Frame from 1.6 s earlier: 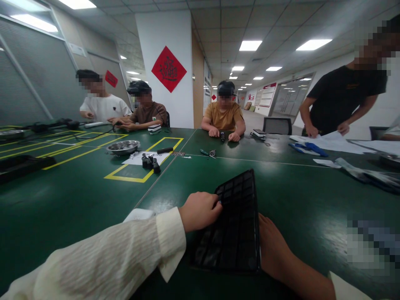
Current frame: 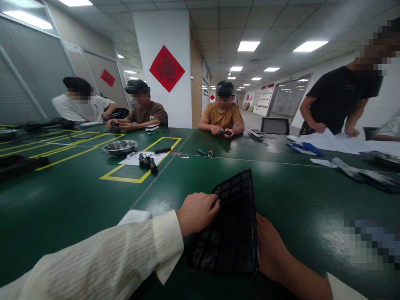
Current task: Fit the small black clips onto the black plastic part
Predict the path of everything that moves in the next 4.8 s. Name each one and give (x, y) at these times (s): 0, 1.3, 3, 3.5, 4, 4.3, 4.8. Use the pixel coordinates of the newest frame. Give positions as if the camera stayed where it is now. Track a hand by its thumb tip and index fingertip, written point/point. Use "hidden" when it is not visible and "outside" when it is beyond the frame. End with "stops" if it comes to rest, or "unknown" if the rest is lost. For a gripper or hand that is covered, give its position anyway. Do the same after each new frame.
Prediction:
black plastic panel: (228, 227) (227, 225) (217, 224) (216, 227) (204, 233) (199, 229) (206, 226)
black clip bracket: hidden hidden (245, 210) (246, 213) (239, 208) (224, 201) (218, 201)
right hand: (238, 240)/(236, 225) (237, 240)/(236, 225) (250, 223)/(253, 205) (251, 226)/(253, 206) (240, 224)/(235, 205) (229, 219)/(217, 201) (226, 214)/(215, 195)

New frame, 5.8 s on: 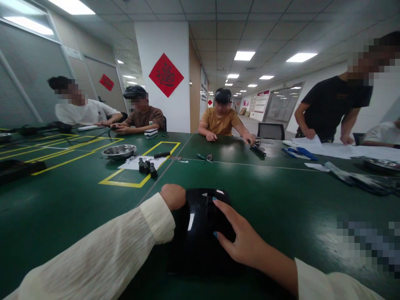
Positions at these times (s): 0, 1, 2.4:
black plastic panel: (201, 231) (204, 230) (220, 220)
black clip bracket: (211, 207) (210, 206) (223, 198)
right hand: (222, 234)/(216, 202) (195, 288)/(183, 248) (194, 265)/(184, 243)

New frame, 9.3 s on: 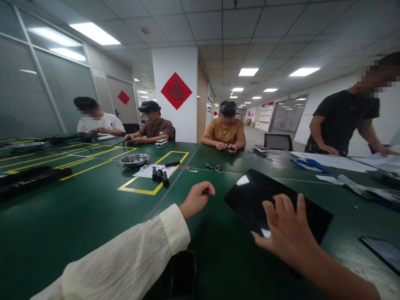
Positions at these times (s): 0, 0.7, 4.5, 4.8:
black plastic panel: (275, 210) (254, 248) (247, 261) (247, 261)
left hand: (204, 198)/(212, 196) (204, 199)/(213, 199) (211, 204)/(220, 210) (206, 194)/(212, 193)
right hand: (257, 226)/(266, 204) (222, 251)/(237, 221) (275, 192)/(271, 189) (252, 210)/(245, 206)

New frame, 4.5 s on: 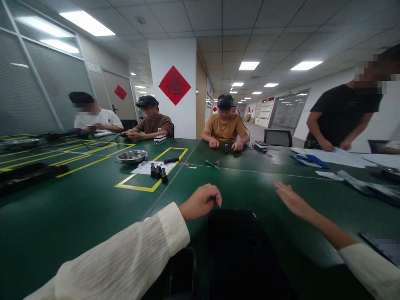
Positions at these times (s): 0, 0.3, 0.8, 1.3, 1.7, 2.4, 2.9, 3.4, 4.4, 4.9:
black plastic panel: (244, 257) (244, 257) (244, 257) (244, 257) (244, 257) (258, 265) (256, 259) (256, 265) (256, 264) (254, 252)
black clip bracket: (182, 270) (182, 270) (182, 270) (198, 288) (265, 222) (260, 222) (258, 219) (259, 221) stops
white power bank: hidden hidden hidden hidden (144, 251) (144, 251) (144, 251) (135, 261) (151, 225) (151, 225)
left hand: (210, 201)/(219, 207) (205, 192)/(211, 190) (202, 188)/(207, 182) (202, 184)/(204, 178) (214, 239)/(218, 226) outside/(248, 267) (238, 293)/(240, 239) (144, 267)/(168, 230) (226, 231)/(226, 210) (213, 218)/(215, 211)
right hand: (276, 189)/(271, 185) (252, 207)/(245, 203) outside outside/(191, 279) (275, 219)/(263, 203) (257, 224)/(251, 206) (251, 221)/(249, 205) (251, 222)/(249, 206) (253, 221)/(249, 207) (261, 189)/(253, 189)

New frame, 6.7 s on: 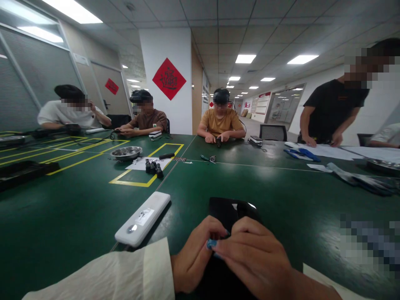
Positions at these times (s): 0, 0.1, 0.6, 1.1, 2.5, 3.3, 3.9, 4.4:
black plastic panel: (238, 233) (238, 233) (238, 233) (234, 248) (239, 233) (229, 238) stops
black clip bracket: (245, 212) (245, 212) (245, 212) (244, 212) hidden (248, 223) stops
left hand: (212, 240)/(227, 240) (214, 254)/(227, 255) (207, 227)/(216, 237) (191, 199)/(196, 211) (217, 217)/(221, 233) (218, 219)/(220, 240) (215, 222)/(212, 242) (214, 224)/(215, 226)
right hand: (224, 255)/(211, 252) (221, 267)/(209, 265) (226, 233)/(222, 207) (243, 216)/(240, 202) (250, 218)/(243, 208) (249, 224)/(247, 211) stops

